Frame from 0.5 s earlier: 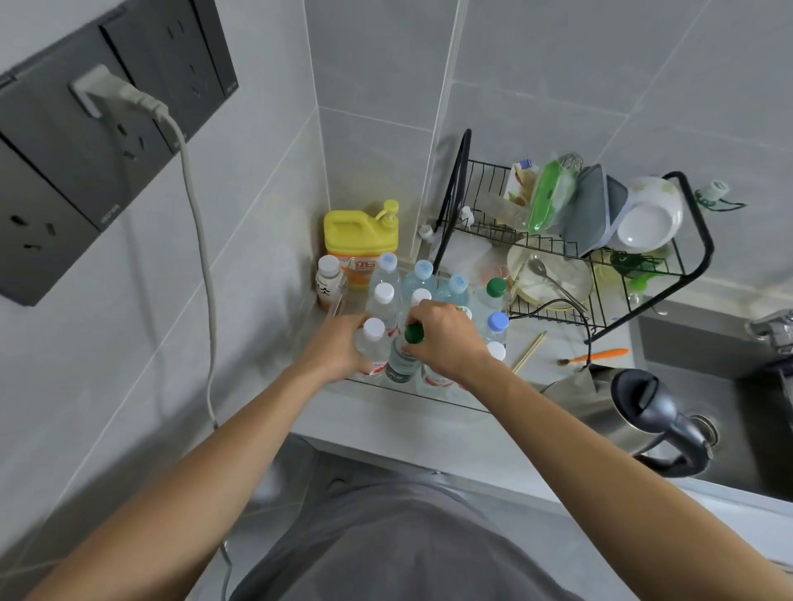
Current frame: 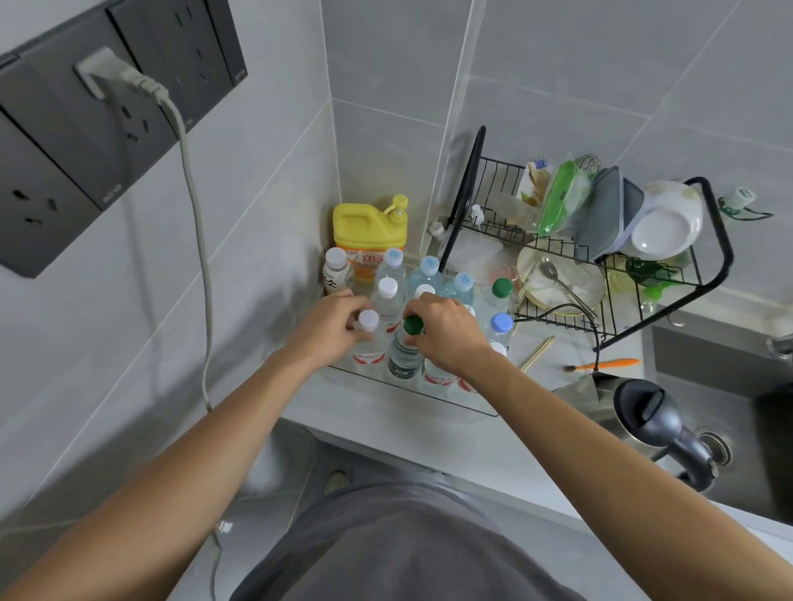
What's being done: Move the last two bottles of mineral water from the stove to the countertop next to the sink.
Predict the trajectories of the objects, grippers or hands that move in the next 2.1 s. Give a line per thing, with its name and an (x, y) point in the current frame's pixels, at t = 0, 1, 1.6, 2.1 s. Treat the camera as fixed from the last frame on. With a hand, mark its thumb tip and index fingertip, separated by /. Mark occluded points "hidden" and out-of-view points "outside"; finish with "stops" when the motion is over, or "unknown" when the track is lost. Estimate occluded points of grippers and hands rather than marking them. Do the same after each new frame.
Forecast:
left hand: (373, 341)/(371, 323) (370, 325)/(353, 305) (388, 327)/(372, 309) (381, 334)/(376, 319)

